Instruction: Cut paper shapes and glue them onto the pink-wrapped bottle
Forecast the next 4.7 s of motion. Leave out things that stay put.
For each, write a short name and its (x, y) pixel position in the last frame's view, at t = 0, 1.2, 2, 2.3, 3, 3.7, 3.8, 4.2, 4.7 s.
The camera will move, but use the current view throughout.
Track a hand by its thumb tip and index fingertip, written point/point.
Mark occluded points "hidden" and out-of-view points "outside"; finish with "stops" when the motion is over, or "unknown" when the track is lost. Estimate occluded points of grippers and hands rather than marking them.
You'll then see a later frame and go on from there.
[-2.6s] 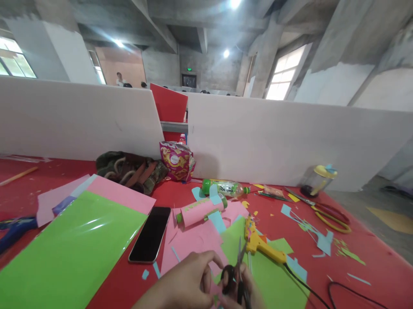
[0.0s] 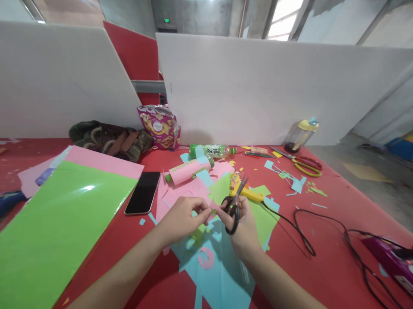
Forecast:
black-handled scissors: (235, 203) (237, 203) (233, 204) (222, 210) (206, 219) (201, 209) stops
small pink paper piece: (213, 207) (218, 205) (215, 205) (202, 193) (195, 193) (194, 189) stops
left hand: (210, 211)/(209, 223) (218, 208)/(216, 220) (211, 207)/(209, 219) (200, 194)/(196, 206) (192, 192)/(187, 206) (192, 188)/(189, 201) stops
right hand: (217, 207)/(233, 206) (220, 206)/(235, 205) (215, 209)/(231, 207) (210, 214)/(224, 213) (210, 231)/(209, 225) (200, 218)/(203, 217) (201, 218)/(203, 217) (199, 218)/(203, 218) (198, 222)/(205, 220)

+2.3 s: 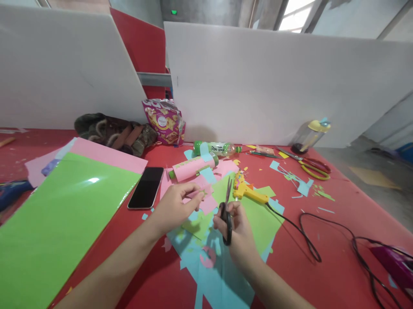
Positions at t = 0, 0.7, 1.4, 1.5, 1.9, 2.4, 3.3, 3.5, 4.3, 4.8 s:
black-handled scissors: (226, 210) (212, 220) (207, 210) (206, 210) (206, 210) (206, 211) (205, 213) (203, 214) (216, 205) (212, 212)
small pink paper piece: (207, 192) (200, 192) (199, 188) (199, 187) (200, 188) (199, 188) (198, 190) (194, 191) (200, 216) (201, 225)
left hand: (204, 193)/(200, 205) (197, 191)/(192, 205) (197, 187)/(194, 200) (197, 187)/(195, 200) (198, 187)/(196, 200) (197, 187)/(194, 200) (195, 190)/(188, 204) (192, 191)/(183, 205) (191, 221)/(185, 230) (192, 231)/(189, 242)
right hand: (215, 215)/(228, 214) (216, 234)/(214, 227) (206, 220)/(208, 218) (207, 220)/(208, 218) (205, 220)/(208, 219) (204, 224)/(209, 221) (202, 225)/(209, 221) (199, 228)/(210, 223) (200, 221)/(221, 210) (196, 233)/(216, 214)

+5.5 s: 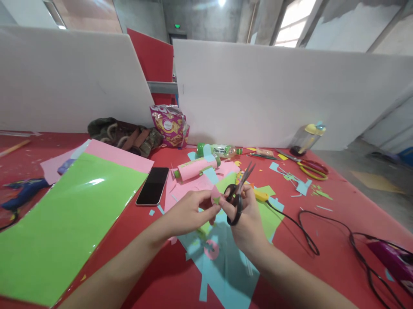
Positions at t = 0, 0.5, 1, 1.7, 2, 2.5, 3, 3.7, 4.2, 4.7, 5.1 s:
black-handled scissors: (238, 192) (239, 192) (230, 195) (233, 194) (227, 218) (225, 229) (225, 228) (219, 234) (230, 224) (231, 225) (240, 216)
small pink paper piece: (216, 197) (217, 195) (216, 205) (218, 197) (214, 198) (218, 204) (220, 206) (210, 210) (215, 221) (219, 234) (224, 223)
left hand: (223, 206)/(219, 214) (222, 200)/(215, 216) (217, 209)/(211, 223) (218, 200)/(208, 213) (213, 198)/(205, 209) (217, 207)/(209, 217) (218, 209)/(210, 220) (206, 213)/(200, 223) (214, 222)/(205, 233) (213, 236)/(210, 245) (223, 224)/(217, 234)
right hand: (221, 197)/(237, 194) (222, 200)/(237, 194) (213, 210)/(231, 195) (217, 200)/(233, 196) (223, 225)/(228, 221) (227, 241)/(226, 233) (226, 238)/(227, 233) (215, 246)/(227, 238) (226, 239)/(233, 225) (216, 238)/(232, 223) (225, 223)/(240, 215)

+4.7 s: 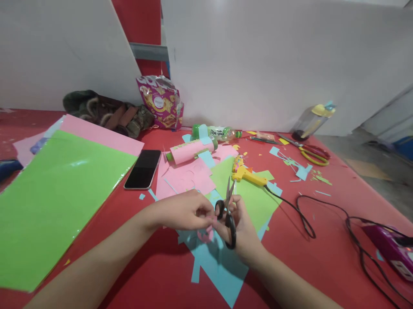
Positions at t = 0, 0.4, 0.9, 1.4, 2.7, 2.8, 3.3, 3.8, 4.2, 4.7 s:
black-handled scissors: (227, 210) (237, 201) (242, 198) (219, 213) (222, 212) (222, 212) (221, 212) (220, 213) (220, 213) (217, 214)
small pink paper piece: (214, 220) (219, 208) (224, 202) (211, 182) (216, 188) (216, 188) (216, 189) (215, 190) (215, 191) (212, 193)
left hand: (207, 222)/(203, 230) (218, 209)/(212, 219) (225, 201)/(217, 212) (211, 182)/(203, 194) (215, 189)/(208, 200) (215, 188)/(209, 200) (215, 188)/(207, 201) (214, 190)/(207, 201) (214, 192)/(207, 203) (211, 192)/(207, 204)
right hand: (210, 224)/(229, 208) (221, 208)/(237, 200) (225, 203)/(241, 198) (222, 226)/(222, 216) (226, 223)/(223, 216) (226, 223)/(223, 216) (226, 224)/(222, 217) (224, 226)/(221, 218) (224, 229)/(221, 220) (221, 228)/(220, 220)

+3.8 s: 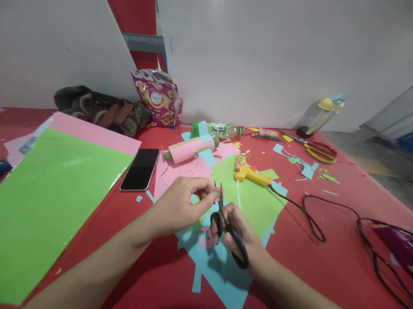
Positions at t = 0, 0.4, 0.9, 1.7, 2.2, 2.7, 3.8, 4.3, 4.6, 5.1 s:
black-handled scissors: (223, 219) (223, 220) (220, 221) (219, 221) (220, 218) (238, 209) (237, 209) (229, 211) (221, 219) (221, 220)
small pink paper piece: (217, 193) (217, 194) (214, 196) (212, 198) (214, 198) (224, 211) (221, 214) (212, 188) (208, 184) (211, 195)
left hand: (217, 193)/(209, 205) (216, 196)/(209, 208) (213, 196)/(209, 209) (212, 198)/(203, 211) (216, 197)/(208, 210) (220, 209)/(214, 222) (217, 217)/(209, 228) (211, 191)/(202, 204) (206, 186)/(196, 199) (210, 196)/(201, 210)
right hand: (229, 236)/(225, 224) (229, 239)/(225, 226) (225, 237)/(223, 226) (224, 239)/(222, 226) (227, 236)/(223, 224) (224, 214)/(236, 210) (219, 219)/(238, 210) (225, 221)/(231, 210) (224, 239)/(219, 215) (227, 242)/(220, 218)

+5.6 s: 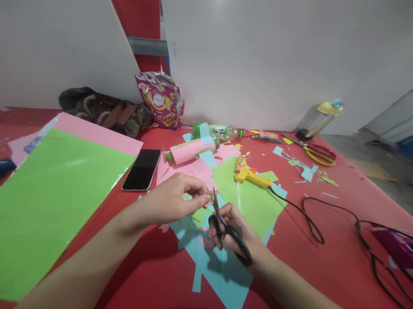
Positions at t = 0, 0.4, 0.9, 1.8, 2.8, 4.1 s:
small pink paper piece: (210, 197) (209, 196) (207, 198) (206, 198) (216, 199) (220, 203)
left hand: (210, 198)/(201, 211) (209, 198)/(200, 211) (207, 200)/(196, 212) (209, 200)/(196, 212) (217, 199)/(209, 214) (220, 199)/(213, 215)
right hand: (226, 240)/(220, 219) (226, 238)/(220, 221) (223, 239)/(219, 222) (224, 237)/(219, 222) (232, 232)/(223, 221) (234, 232)/(224, 220)

